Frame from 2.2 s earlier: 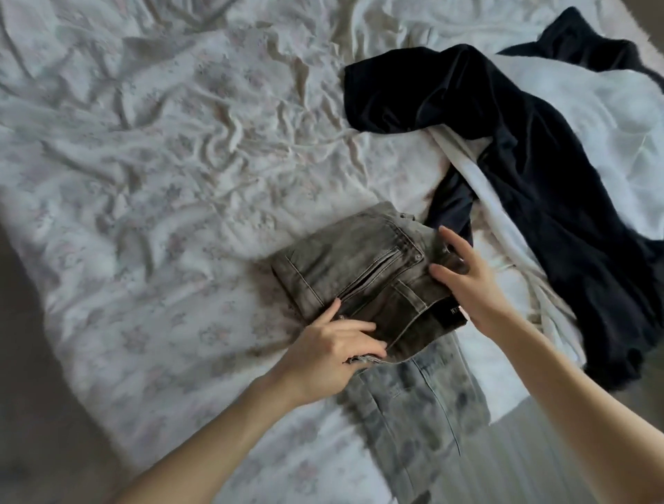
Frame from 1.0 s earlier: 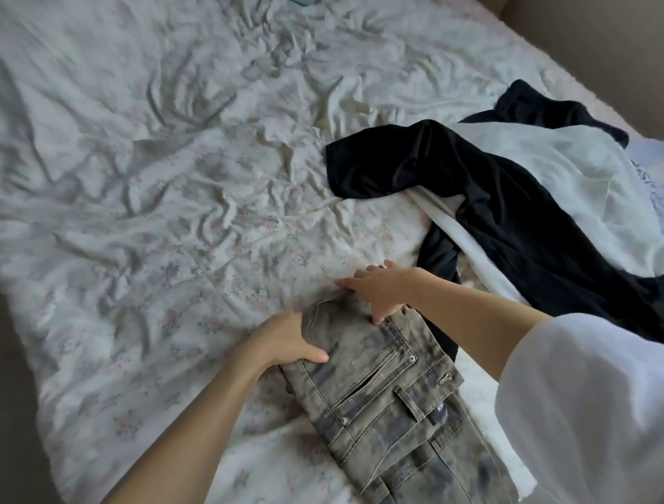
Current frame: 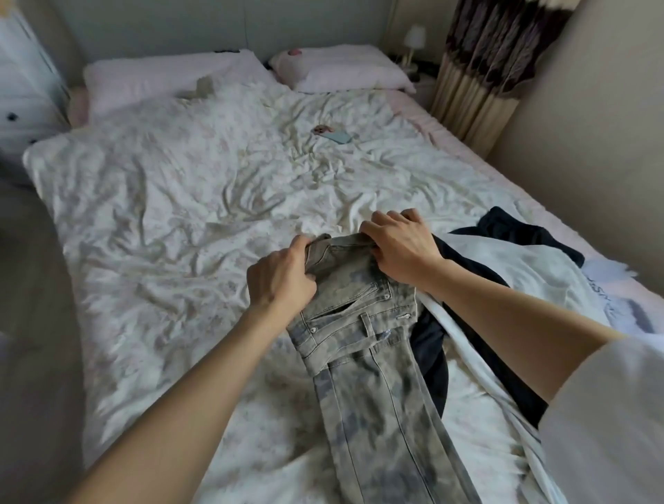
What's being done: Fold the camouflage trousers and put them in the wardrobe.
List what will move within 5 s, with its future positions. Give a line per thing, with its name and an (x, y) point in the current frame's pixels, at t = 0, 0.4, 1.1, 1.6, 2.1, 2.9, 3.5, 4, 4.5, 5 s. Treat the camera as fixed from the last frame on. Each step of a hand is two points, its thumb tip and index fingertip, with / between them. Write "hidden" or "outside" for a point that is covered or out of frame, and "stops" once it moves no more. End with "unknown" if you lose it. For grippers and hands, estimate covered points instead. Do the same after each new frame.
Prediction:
camouflage trousers: (373, 358) (409, 448) (409, 472) (407, 464) (391, 420) (379, 430) (382, 439) (398, 476) hidden hidden
left hand: (306, 270)/(304, 239) (373, 463)/(373, 411) (361, 398)/(339, 360) (359, 408)/(351, 388) (361, 420)/(358, 381) (370, 401)/(344, 364) (355, 405)/(355, 387) (362, 458)/(389, 415) unknown
right hand: (374, 242)/(360, 225) (446, 412)/(429, 392) (398, 372)/(382, 340) (392, 373)/(387, 359) (425, 392)/(414, 364) (405, 442)/(428, 411) (432, 458)/(441, 458) (438, 498)/(425, 387) unknown

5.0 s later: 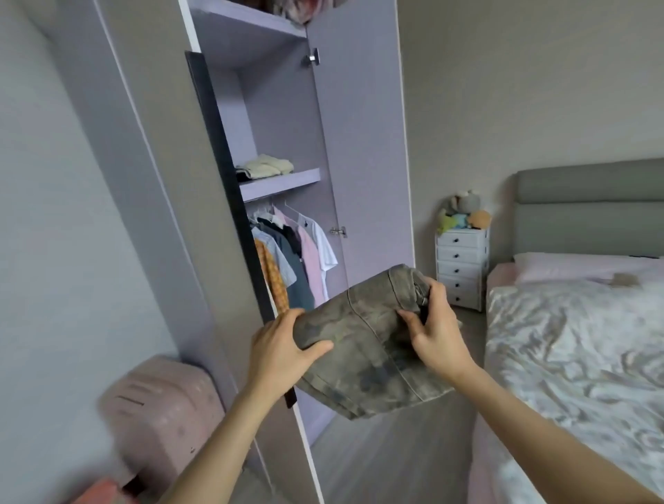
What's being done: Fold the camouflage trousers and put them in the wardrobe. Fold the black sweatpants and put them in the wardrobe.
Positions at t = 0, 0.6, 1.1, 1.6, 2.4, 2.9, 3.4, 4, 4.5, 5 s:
camouflage trousers: (368, 343) (362, 301) (348, 222) (286, 177) (190, 142) (167, 178) (195, 165) hidden hidden hidden
left hand: (330, 338)/(310, 311) (330, 290)/(325, 276) (321, 203)/(316, 200) (268, 159)/(253, 153) (170, 130)/(154, 122) (158, 171)/(149, 171) (183, 170)/(173, 163) (284, 293)/(273, 295) (376, 413)/(369, 426) outside
right hand: (399, 307)/(408, 279) (392, 270)/(401, 253) (364, 211)/(380, 191) (304, 169)/(305, 166) (209, 131)/(208, 134) (173, 169)/(167, 170) (205, 166)/(199, 167) (281, 274)/(281, 276) (341, 394)/(347, 407) outside

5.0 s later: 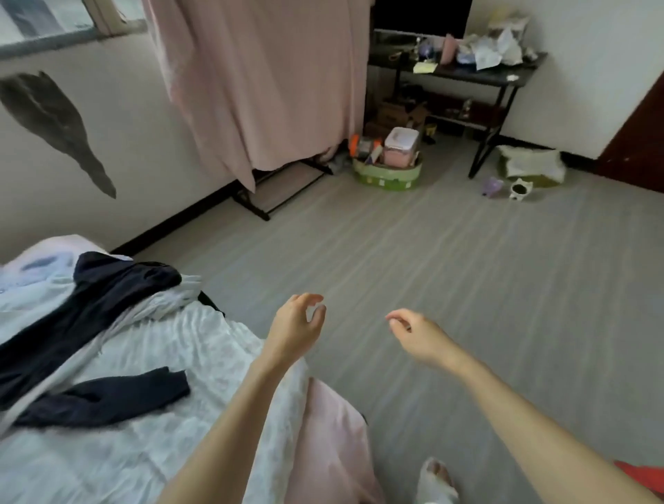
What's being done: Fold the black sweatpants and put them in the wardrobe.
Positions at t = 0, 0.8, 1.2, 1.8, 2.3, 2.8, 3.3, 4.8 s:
black sweatpants: (67, 322) (67, 322) (67, 322) (74, 307) (54, 213) (10, 128) (47, 59) (152, 16)
left hand: (322, 305)/(322, 296) (234, 247)/(224, 245) (165, 258)/(152, 254) (136, 260)/(135, 258) (11, 148)/(9, 141) outside outside (103, 18)/(103, 20)
right hand: (391, 322)/(384, 322) (276, 228)/(270, 234) (198, 228)/(195, 233) (182, 238)/(179, 243) (90, 195)/(83, 194) (76, 119)/(78, 118) (125, 62)/(128, 66) (221, 15)/(227, 21)

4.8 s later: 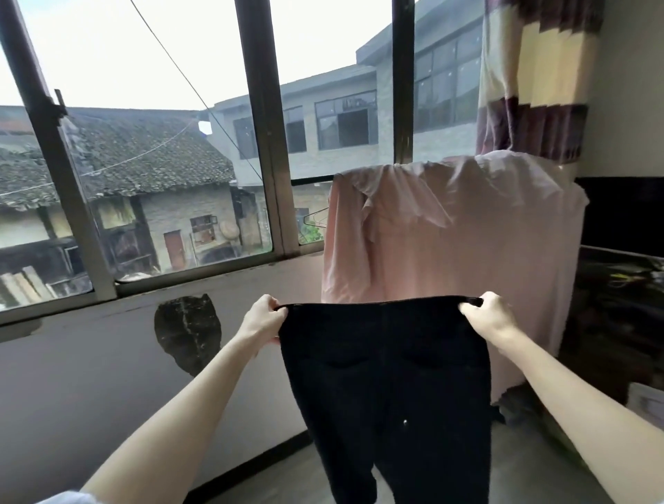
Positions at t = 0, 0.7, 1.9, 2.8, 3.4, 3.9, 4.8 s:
black sweatpants: (389, 400) (373, 427) outside hidden hidden hidden hidden
left hand: (282, 309)/(282, 310) (352, 322)/(360, 304) (339, 449)/(319, 423) unknown
right hand: (463, 303)/(471, 312) (377, 309)/(371, 304) (400, 362)/(384, 358) unknown

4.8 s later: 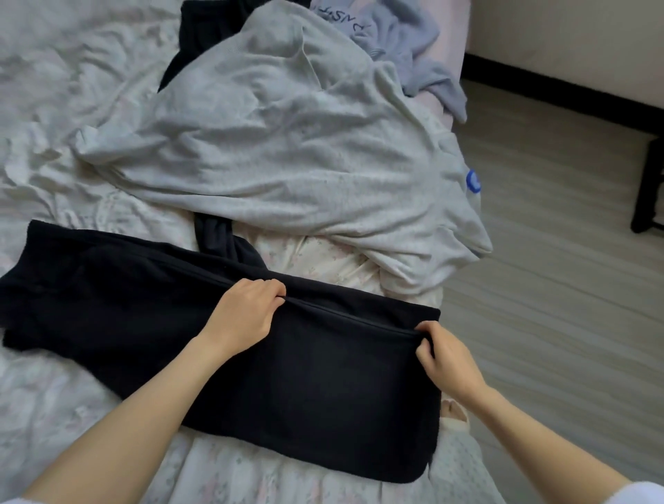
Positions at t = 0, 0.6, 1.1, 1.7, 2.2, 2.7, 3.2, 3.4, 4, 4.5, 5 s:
black sweatpants: (259, 358) (261, 347) (228, 350) (170, 319) (151, 306) (160, 312) (230, 348) (264, 365) (280, 356) (275, 338) (234, 357)
left hand: (275, 305)/(277, 301) (267, 282)/(261, 252) (196, 310)/(180, 283) (109, 260)/(74, 243) (89, 260)/(21, 255) (52, 277)/(40, 262) (189, 326)/(180, 297) (249, 351)/(238, 318) (238, 338)/(191, 317) (190, 347)/(180, 333) (123, 357)/(95, 365)
right hand: (421, 339)/(414, 333) (425, 314)/(418, 307) (232, 321)/(214, 290) (143, 264)/(126, 239) (145, 262)/(127, 238) (122, 252)/(124, 229) (179, 266)/(188, 253) (254, 281)/(247, 267) (290, 288)/(262, 258) (214, 274)/(169, 271) (147, 263)/(133, 256)

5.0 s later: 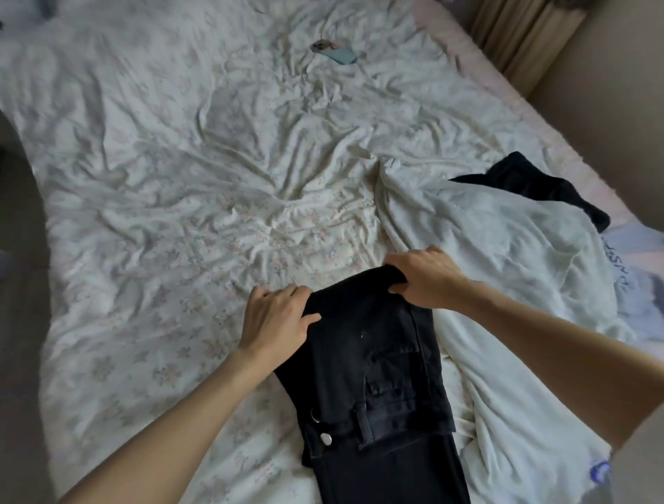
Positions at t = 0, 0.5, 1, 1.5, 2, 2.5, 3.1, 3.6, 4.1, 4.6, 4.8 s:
black sweatpants: (371, 390) (346, 326) (379, 437) (376, 446) (380, 448) (341, 390) (327, 383) (338, 400) stops
left hand: (320, 311)/(304, 297) (289, 213)/(275, 202) (324, 415)/(330, 379) (343, 466)/(349, 438) (338, 397)/(335, 359) (290, 317)/(266, 287) (310, 472)/(315, 444) (275, 340)/(257, 352) (258, 342)/(258, 365) (256, 356)/(254, 368) (263, 344)/(258, 347)
right hand: (385, 282)/(386, 273) (373, 195)/(375, 182) (442, 379)/(428, 354) (448, 492)/(430, 462) (399, 365)/(371, 322) (357, 276)/(351, 255) (413, 455)/(400, 423) (365, 314)/(384, 294) (373, 309)/(379, 306) (374, 316)/(377, 317) (369, 312)/(373, 302)

